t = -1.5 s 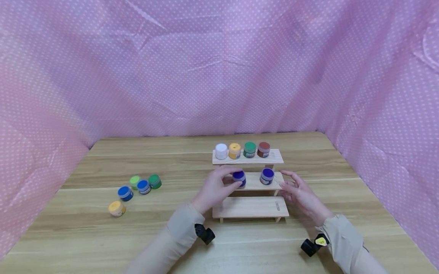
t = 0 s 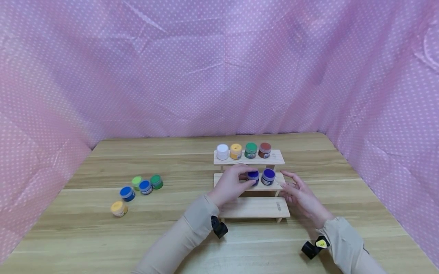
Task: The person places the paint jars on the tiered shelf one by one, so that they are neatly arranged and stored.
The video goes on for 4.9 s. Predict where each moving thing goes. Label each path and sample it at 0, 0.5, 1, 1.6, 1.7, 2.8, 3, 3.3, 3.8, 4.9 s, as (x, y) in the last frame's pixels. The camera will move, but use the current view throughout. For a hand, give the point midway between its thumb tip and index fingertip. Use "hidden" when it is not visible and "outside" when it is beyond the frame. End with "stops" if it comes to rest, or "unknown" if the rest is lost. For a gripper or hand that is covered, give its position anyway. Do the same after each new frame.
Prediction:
left hand: (257, 177) (259, 179) (259, 177) (246, 172) (244, 172) (185, 170) (171, 170) (154, 173) (133, 178) (116, 193)

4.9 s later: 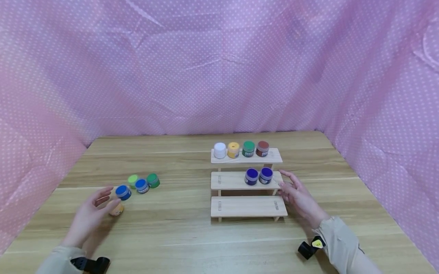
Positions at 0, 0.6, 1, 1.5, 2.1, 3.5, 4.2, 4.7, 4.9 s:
yellow paint jar: (116, 208) (116, 208) (114, 208) (114, 208) (115, 204) (148, 188) (180, 181) (198, 183) (201, 183)
left hand: (111, 195) (115, 198) (114, 203) (113, 207) (111, 200) (144, 184) (179, 180) (198, 182) (201, 182)

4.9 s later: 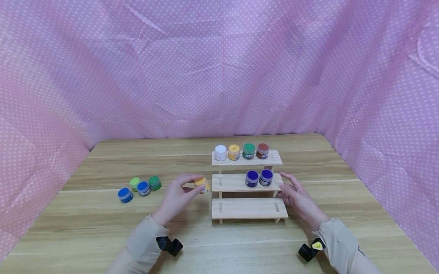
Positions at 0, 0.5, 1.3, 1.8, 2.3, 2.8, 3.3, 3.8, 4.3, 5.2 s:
yellow paint jar: (202, 184) (213, 182) (229, 179) (234, 178) (236, 178) stops
left hand: (202, 184) (214, 180) (231, 178) (237, 178) (240, 179) (241, 179) (241, 179) (236, 177) (222, 186) (194, 194)

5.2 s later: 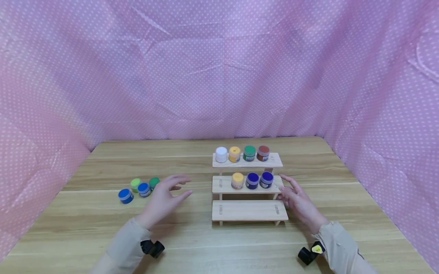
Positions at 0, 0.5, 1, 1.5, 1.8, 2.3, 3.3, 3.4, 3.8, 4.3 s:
left hand: (189, 187) (170, 189) (147, 188) (131, 183) (128, 182) (131, 186) (123, 196) (123, 197) (122, 197) (120, 193)

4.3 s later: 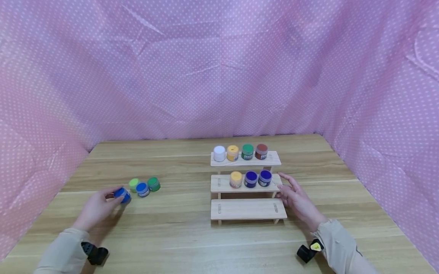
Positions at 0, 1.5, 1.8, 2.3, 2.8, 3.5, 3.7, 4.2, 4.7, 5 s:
blue paint jar: (123, 196) (141, 188) (146, 185) (161, 182) (178, 178) (197, 174) (203, 175) (215, 178) (219, 179) (221, 179)
left hand: (119, 194) (138, 187) (144, 184) (158, 181) (177, 176) (197, 174) (204, 173) (217, 177) (221, 178) (222, 179)

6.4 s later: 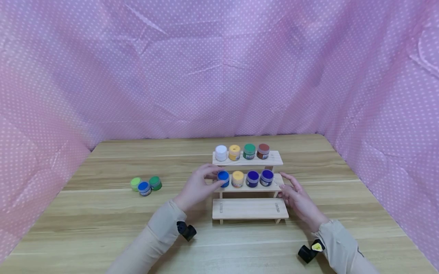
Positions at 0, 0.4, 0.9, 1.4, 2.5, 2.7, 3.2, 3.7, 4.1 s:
left hand: (223, 178) (220, 176) (214, 181) (199, 185) (150, 185) (142, 183) (131, 179) stops

